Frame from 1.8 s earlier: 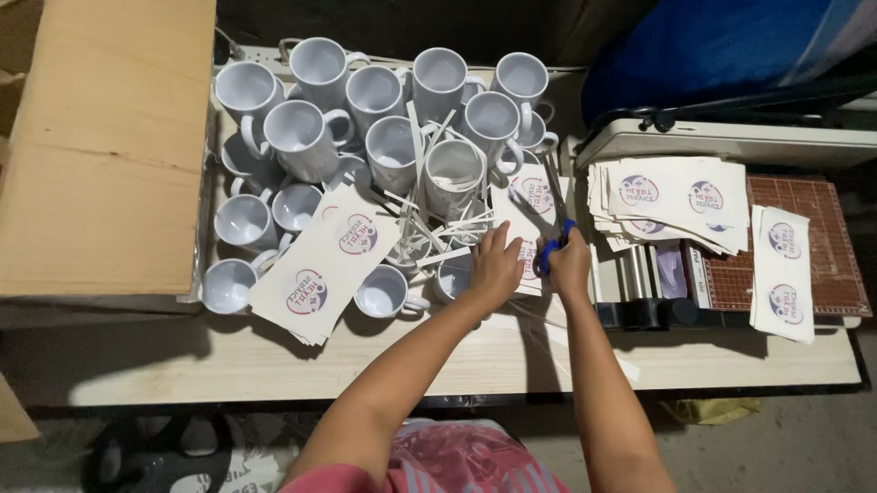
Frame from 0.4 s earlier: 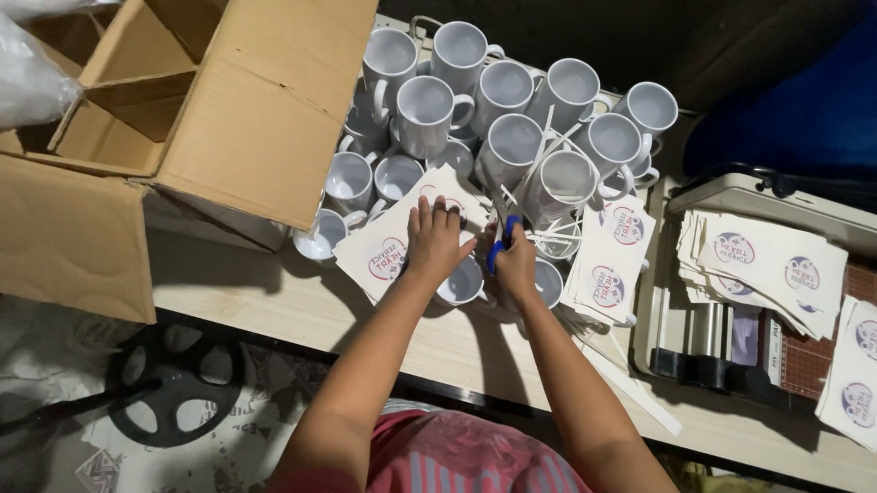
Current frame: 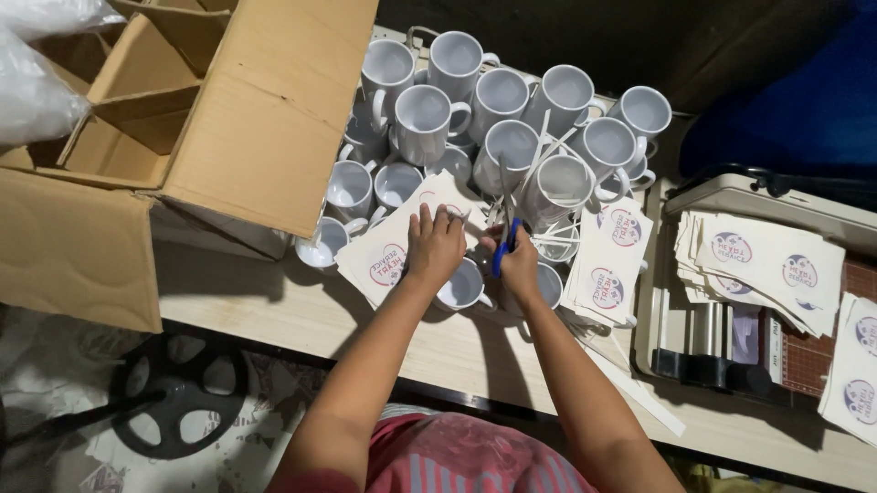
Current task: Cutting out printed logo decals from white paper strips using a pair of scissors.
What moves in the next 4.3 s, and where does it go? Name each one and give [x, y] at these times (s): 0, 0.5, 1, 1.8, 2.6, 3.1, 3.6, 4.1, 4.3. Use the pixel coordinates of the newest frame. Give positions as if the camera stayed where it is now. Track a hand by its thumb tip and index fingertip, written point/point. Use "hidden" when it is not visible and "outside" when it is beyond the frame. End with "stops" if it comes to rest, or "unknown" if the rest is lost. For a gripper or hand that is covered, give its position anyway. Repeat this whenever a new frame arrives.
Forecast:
blue-handled scissors: [510, 223] [513, 222] [519, 213] [566, 242] [563, 246] [558, 248] [563, 245] [565, 242] [569, 233]
white paper strip with two logos: [411, 238] [417, 239] [441, 241] [474, 133] [486, 146] [489, 151] [496, 168] [481, 173] [501, 193]
left hand: [462, 232]/[454, 220] [482, 262]/[484, 246] [493, 276]/[496, 261] [488, 157]/[507, 176] [497, 169]/[515, 188] [498, 174]/[514, 193] [499, 191]/[506, 227] [469, 199]/[461, 222] [478, 211]/[477, 208]
right hand: [485, 238]/[495, 231] [500, 242]/[507, 236] [501, 236]/[508, 226] [558, 277]/[534, 255] [562, 277]/[537, 265] [543, 270]/[539, 279] [550, 259]/[540, 268] [566, 248]/[537, 263] [532, 251]/[536, 250]

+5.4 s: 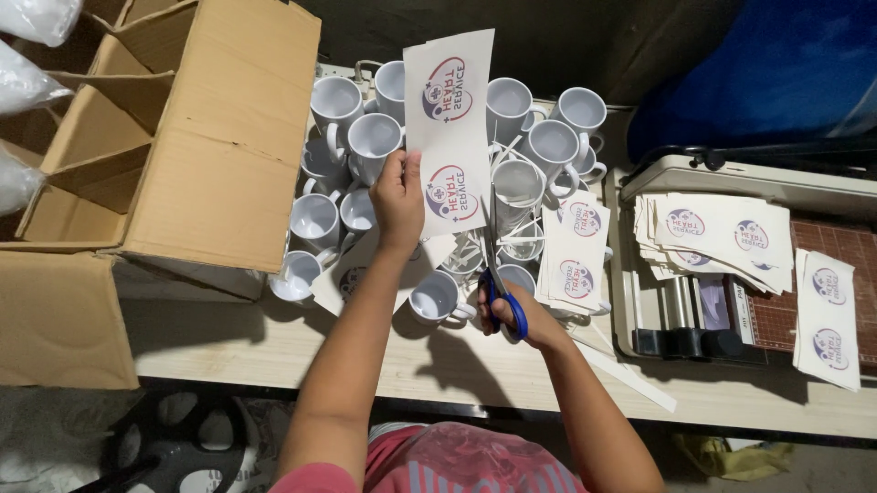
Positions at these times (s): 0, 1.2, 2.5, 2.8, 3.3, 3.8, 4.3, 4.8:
blue-handled scissors: [493, 271] [517, 267] [531, 253] [535, 238] [545, 213] [556, 205] [515, 275] [501, 261]
white paper strip with two logos: [448, 137] [480, 172] [499, 209] [498, 220] [472, 247] [446, 221] [413, 192] [421, 191]
left hand: [417, 155]/[414, 161] [448, 186]/[448, 186] [468, 216]/[468, 211] [469, 223]/[468, 218] [444, 235]/[447, 229] [473, 253]/[479, 259] [435, 199]/[444, 207] [442, 194]/[451, 204]
right hand: [500, 305]/[483, 302] [491, 267]/[493, 288] [512, 241]/[498, 238] [512, 234]/[501, 233] [529, 222]/[514, 238] [519, 216]/[522, 215] [517, 312]/[496, 302] [505, 291]/[491, 295]

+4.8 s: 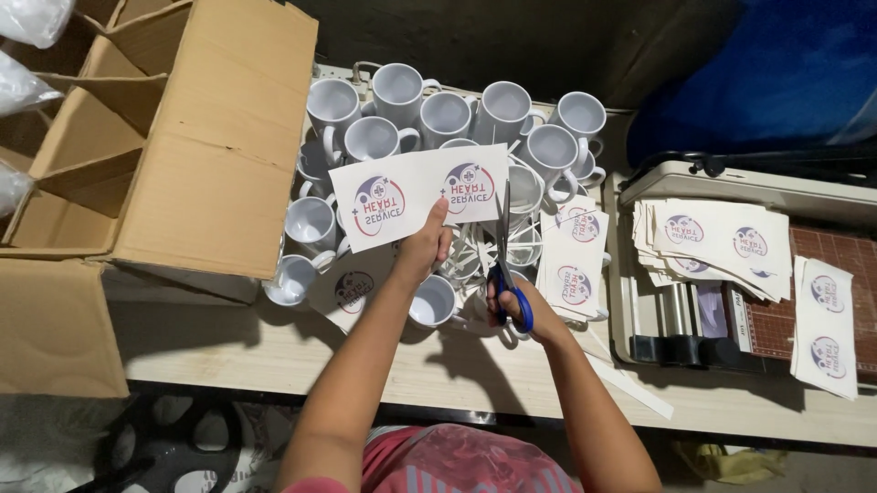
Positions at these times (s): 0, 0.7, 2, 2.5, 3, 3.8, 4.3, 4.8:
blue-handled scissors: [502, 266] [506, 250] [535, 230] [599, 238] [628, 258] [620, 254] stops
white paper strip with two logos: [422, 194] [433, 202] [466, 220] [544, 243] [590, 254] [580, 252] stops
thin white paper trimmings: [474, 248] [474, 248] [474, 248] [474, 248] [474, 248] [474, 248] [490, 240] [497, 238]
left hand: [444, 199]/[452, 208] [452, 209]/[459, 236] [465, 248]/[465, 247] [525, 257]/[525, 255] [571, 260]/[567, 247] [554, 249]/[554, 246] [537, 248]/[536, 244] [530, 253]/[530, 249]
right hand: [506, 296]/[492, 299] [502, 272]/[493, 281] [505, 258]/[512, 255] [562, 256]/[567, 247] [609, 260]/[626, 268] [601, 255]/[610, 264] [605, 254]/[616, 259] [608, 255]/[618, 259]

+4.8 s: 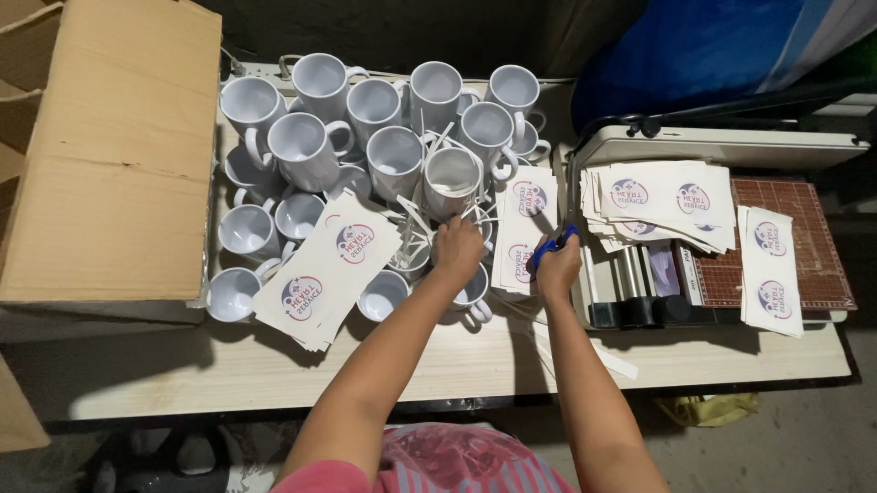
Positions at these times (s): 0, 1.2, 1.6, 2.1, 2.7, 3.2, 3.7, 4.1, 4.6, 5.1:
blue-handled scissors: [558, 233] [558, 237] [551, 238] [425, 227] [398, 224] [394, 218] [450, 188] [486, 214] [436, 256] [434, 246]
white paper strip with two logos: [327, 270] [327, 270] [327, 270] [330, 269] [330, 269] [331, 271] [383, 207] [396, 191] [364, 168] [366, 169]
thin white paper trimmings: [445, 229] [435, 231] [408, 243] [357, 255] stops
left hand: [471, 242]/[472, 239] [476, 227]/[476, 228] [433, 249]/[425, 223] [370, 268]/[343, 243] [363, 256]/[342, 245] [362, 264]/[341, 251] [374, 236]/[398, 232] [377, 209]/[388, 212] [340, 190]/[353, 183] [340, 190]/[354, 183]
right hand: [547, 236]/[557, 239] [546, 239]/[557, 242] [539, 240]/[553, 241] [412, 238]/[423, 229] [380, 241]/[392, 241] [385, 234]/[390, 228] [423, 209]/[428, 192] [458, 235]/[465, 231] [438, 286]/[425, 282] [425, 267]/[431, 278]

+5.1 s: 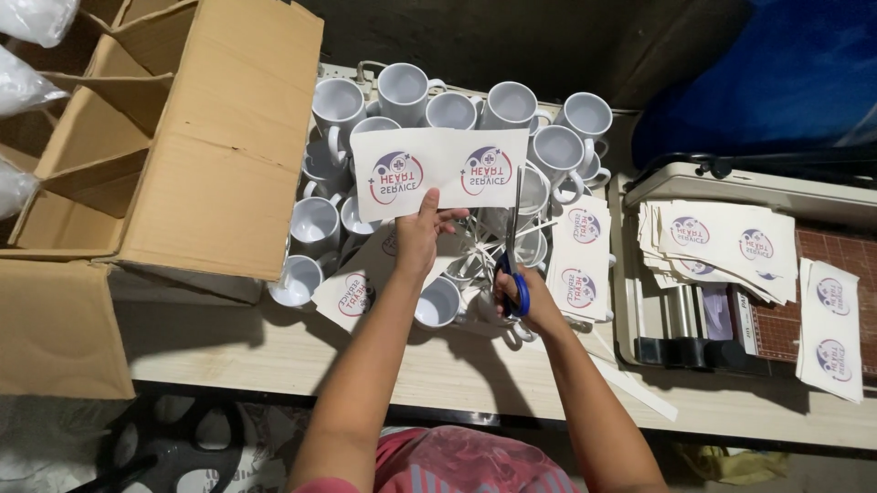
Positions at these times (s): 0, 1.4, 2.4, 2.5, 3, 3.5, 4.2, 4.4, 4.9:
blue-handled scissors: [508, 255] [506, 273] [509, 276] [502, 277] [501, 268] [511, 255] [528, 257] [526, 268] [527, 269]
white paper strip with two logos: [440, 173] [447, 203] [457, 126] [459, 124] [470, 131] [485, 148] [501, 170] [502, 178] [504, 204]
left hand: [433, 189]/[443, 185] [436, 214]/[439, 214] [447, 158]/[441, 170] [447, 154]/[442, 166] [455, 160]/[448, 169] [469, 176]/[457, 197] [482, 195]/[481, 207] [485, 204]/[483, 212] [487, 225]/[486, 229]
right hand: [499, 273]/[499, 285] [494, 280]/[495, 294] [512, 317]/[488, 296] [508, 319]/[484, 301] [492, 289]/[494, 299] [510, 277]/[498, 282] [505, 262]/[504, 268] [502, 267]/[500, 271] [507, 257]/[498, 257]

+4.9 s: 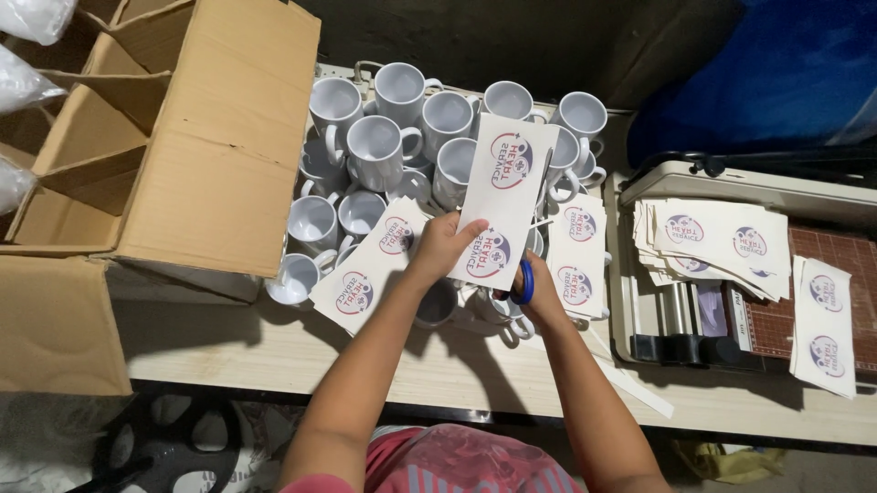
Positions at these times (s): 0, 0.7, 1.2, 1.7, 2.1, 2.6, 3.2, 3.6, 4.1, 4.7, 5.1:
blue-handled scissors: [525, 267] [525, 268] [559, 215] [546, 228] [517, 261] [513, 263] [519, 256] [517, 265] [539, 242] [489, 275] [490, 272]
white paper strip with two logos: [502, 203] [492, 228] [462, 251] [461, 194] [446, 182] [448, 187] [457, 197] [459, 208] [477, 199] [457, 140] [463, 146]
left hand: [484, 223]/[483, 228] [474, 245]/[478, 244] [441, 262]/[443, 267] [477, 207]/[483, 211] [466, 189]/[470, 195] [467, 194]/[471, 205] [473, 205]/[478, 218] [473, 220]/[473, 239] [468, 227]/[467, 220] [435, 164]/[425, 186] [439, 166]/[428, 187]
right hand: [504, 256]/[495, 255] [504, 253]/[496, 263] [526, 235]/[530, 234] [522, 235]/[520, 234] [520, 296]/[498, 290] [501, 287]/[501, 297] [506, 277]/[504, 291] [508, 275]/[502, 286] [507, 264]/[511, 267] [494, 318]/[479, 310] [479, 299]/[486, 310]

